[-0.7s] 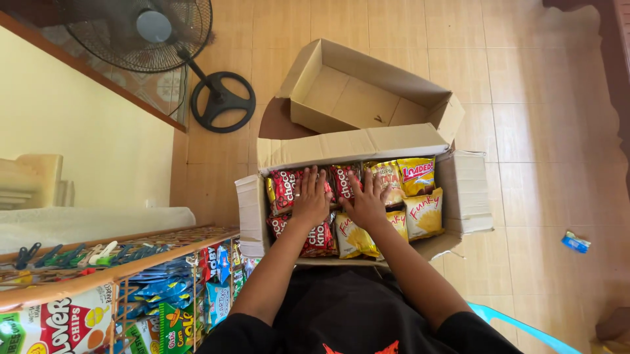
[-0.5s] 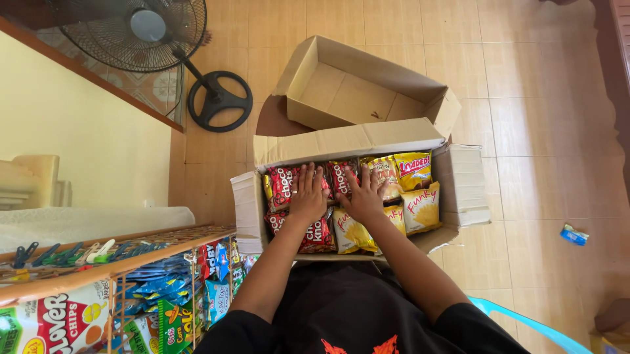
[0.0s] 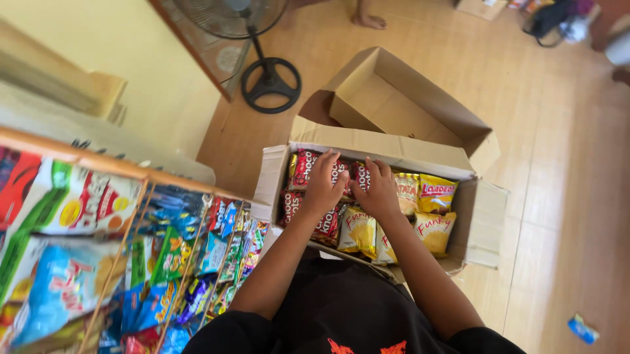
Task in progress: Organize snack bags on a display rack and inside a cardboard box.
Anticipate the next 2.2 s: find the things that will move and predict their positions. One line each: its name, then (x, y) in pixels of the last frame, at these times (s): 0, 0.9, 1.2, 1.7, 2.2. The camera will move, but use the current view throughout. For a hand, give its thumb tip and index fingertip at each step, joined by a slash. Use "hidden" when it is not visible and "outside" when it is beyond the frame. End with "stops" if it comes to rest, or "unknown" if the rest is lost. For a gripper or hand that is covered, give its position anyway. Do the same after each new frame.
left hand: (345, 174)/(337, 155) (194, 293)/(159, 280) outside outside outside
right hand: (350, 185)/(368, 159) (200, 294)/(179, 261) outside/(68, 343) outside outside

